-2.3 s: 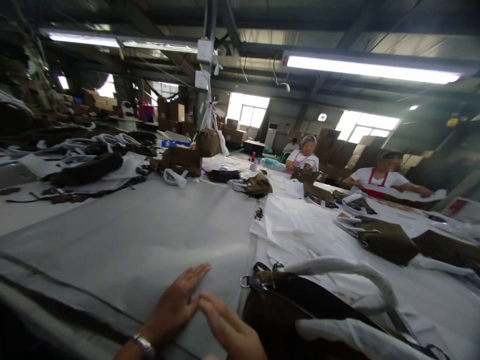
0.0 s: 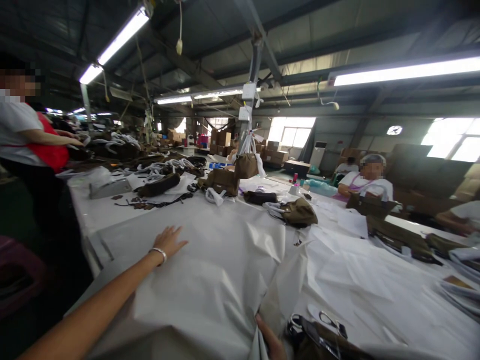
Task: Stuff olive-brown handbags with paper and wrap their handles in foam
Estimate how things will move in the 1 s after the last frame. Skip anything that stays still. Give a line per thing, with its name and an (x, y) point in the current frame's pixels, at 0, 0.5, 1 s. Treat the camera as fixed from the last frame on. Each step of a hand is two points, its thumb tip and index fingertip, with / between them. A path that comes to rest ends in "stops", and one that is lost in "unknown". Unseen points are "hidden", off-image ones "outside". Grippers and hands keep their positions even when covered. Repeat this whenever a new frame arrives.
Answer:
grey-white stuffing paper sheet: (199, 280) (216, 283) (240, 334)
left hand: (187, 242)/(184, 232) (193, 246)/(188, 244) (262, 329)/(251, 299)

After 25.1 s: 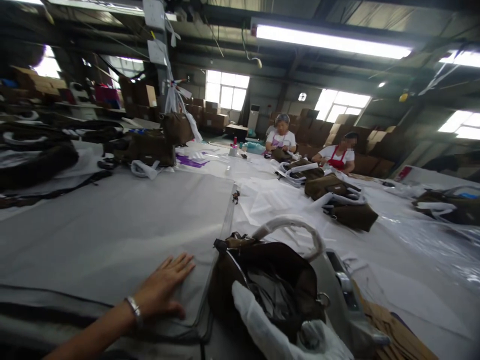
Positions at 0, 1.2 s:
left hand: (179, 309)/(197, 264) (182, 263)/(181, 266)

